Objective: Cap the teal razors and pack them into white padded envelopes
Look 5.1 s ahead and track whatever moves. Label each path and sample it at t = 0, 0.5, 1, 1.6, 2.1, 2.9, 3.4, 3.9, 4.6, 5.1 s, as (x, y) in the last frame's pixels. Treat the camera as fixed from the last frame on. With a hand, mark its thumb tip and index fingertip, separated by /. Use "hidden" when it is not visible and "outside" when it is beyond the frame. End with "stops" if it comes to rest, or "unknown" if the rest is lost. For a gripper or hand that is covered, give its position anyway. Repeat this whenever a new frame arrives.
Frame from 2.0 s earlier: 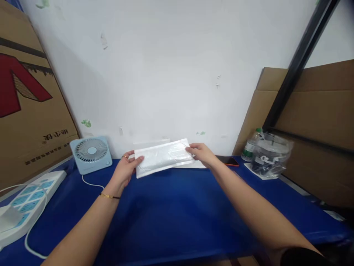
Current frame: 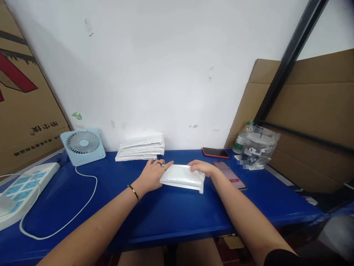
white padded envelope with open flap: (183, 177) (174, 169) (167, 164) (151, 159) (144, 150) (149, 144) (146, 143) (119, 147) (103, 179) (103, 179)
bunch of teal razors: hidden hidden (186, 176) (180, 176) (175, 172) (176, 175) (175, 174) (175, 175) (178, 175) (182, 174)
left hand: (164, 180)/(174, 163) (161, 164)/(167, 159) (163, 157)/(163, 152) (146, 148)/(147, 148) (145, 137)/(141, 136) (143, 132)/(144, 132) (135, 131)/(142, 132) (93, 153)/(104, 141) (167, 182)/(165, 165) (180, 182)/(177, 166)
right hand: (192, 170)/(187, 170) (191, 162)/(187, 162) (181, 186)/(176, 162) (178, 183)/(175, 172) (178, 182)/(174, 171) (178, 182)/(175, 167) (178, 182)/(175, 167) (181, 180)/(178, 164) (183, 163)/(174, 161) (189, 188)/(186, 167)

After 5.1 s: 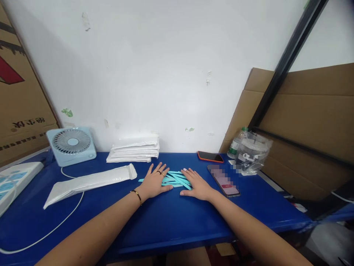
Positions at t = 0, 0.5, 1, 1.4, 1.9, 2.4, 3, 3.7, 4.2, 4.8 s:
bunch of teal razors: (175, 180) (168, 175) (166, 175) (169, 177) (168, 179) (164, 182) stops
left hand: (173, 187)/(171, 170) (160, 167)/(157, 162) (163, 193)/(161, 163) (167, 186)/(168, 175) (171, 190)/(169, 179) (167, 180)/(168, 180) (163, 179)/(161, 180) (162, 177)/(159, 177) (160, 172)/(158, 175) (168, 181)/(164, 184)
right hand: (182, 194)/(180, 171) (199, 159)/(190, 156) (179, 189)/(176, 165) (182, 172)/(178, 163) (175, 173)/(171, 168) (176, 180)/(177, 179) (176, 184)/(178, 180) (181, 175)/(183, 174) (180, 174)/(183, 175) (179, 181)/(182, 181)

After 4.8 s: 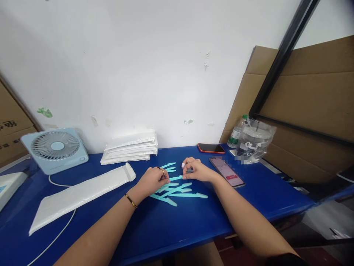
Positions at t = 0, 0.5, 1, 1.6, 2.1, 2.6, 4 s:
left hand: (170, 179)/(166, 182) (158, 184)/(154, 186) (163, 173)/(159, 178) (163, 184)/(160, 185) (162, 174)/(159, 171) (171, 183)/(167, 188) (156, 187)/(155, 181)
right hand: (182, 179)/(185, 177) (178, 174)/(179, 174) (176, 177)/(180, 177) (171, 185)/(174, 182) (185, 173)/(186, 170) (181, 185)/(183, 181) (187, 165)/(188, 168)

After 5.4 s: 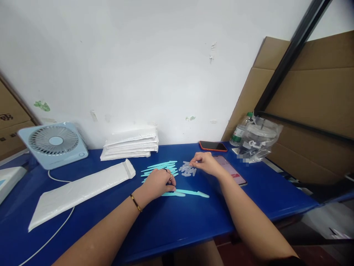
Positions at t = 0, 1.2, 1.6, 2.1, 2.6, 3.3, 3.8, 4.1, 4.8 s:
bunch of teal razors: (162, 168) (162, 168) (162, 168) (162, 168) (162, 168) (168, 170) (175, 184) (178, 190) (168, 194)
teal razor: hidden hidden hidden (169, 163) (171, 163) (181, 149) (168, 161) (166, 166) (166, 166)
left hand: (175, 188)/(173, 188) (164, 185)/(162, 186) (161, 169)/(159, 172) (164, 164)/(161, 172) (165, 165)/(163, 174) (168, 171)/(163, 156) (177, 202)/(175, 178) (173, 190)/(173, 178) (168, 184)/(166, 185)
right hand: (190, 165)/(191, 166) (183, 180)/(182, 178) (189, 161)/(186, 159) (187, 158)/(185, 159) (185, 161)/(181, 161) (195, 155)/(193, 153) (180, 161)/(179, 159) (185, 159)/(184, 158) (189, 163)/(189, 163)

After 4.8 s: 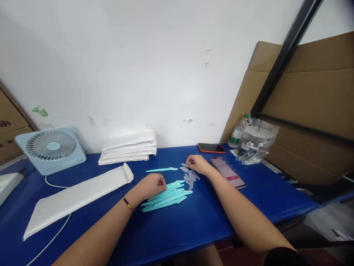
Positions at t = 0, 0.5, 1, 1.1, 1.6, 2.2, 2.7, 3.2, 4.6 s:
teal razor: hidden (162, 178) (167, 177) (167, 178) (169, 167) (164, 166) stops
teal razor: hidden hidden (166, 182) (166, 182) (163, 183) (162, 182) (164, 174) (165, 174) hidden
left hand: (166, 187)/(164, 189) (164, 180)/(160, 180) (165, 181)/(160, 181) (165, 182)/(160, 182) (161, 184)/(159, 180) (158, 181)/(156, 184) (160, 175)/(160, 178) (161, 175)/(161, 178) (159, 173)/(158, 176)
right hand: (188, 165)/(187, 165) (185, 168)/(186, 169) (181, 176)/(181, 176) (180, 176)/(180, 177) (184, 163)/(185, 165) (187, 172)/(188, 171) (177, 172)/(178, 172) (175, 174)/(175, 173) (178, 171)/(177, 171)

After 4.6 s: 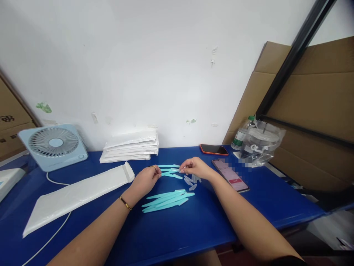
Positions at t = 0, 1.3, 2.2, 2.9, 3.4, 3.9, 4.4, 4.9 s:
teal razor: hidden hidden hidden (169, 183) (167, 172) (166, 170) (165, 171) hidden
teal razor: hidden hidden hidden (166, 193) (166, 193) (166, 193) (166, 193) (168, 177)
left hand: (160, 174)/(160, 177) (169, 187)/(166, 191) (168, 176)/(167, 179) (166, 183)/(164, 185) (166, 175)/(163, 178) (163, 172)/(161, 174) (164, 176)/(164, 172) (165, 179)/(162, 181)
right hand: (180, 172)/(179, 171) (196, 166)/(196, 166) (177, 175)/(178, 173) (186, 179)/(187, 178) (184, 162)/(185, 161) (185, 166)/(185, 164) (186, 177)/(184, 174) (187, 178)/(187, 177)

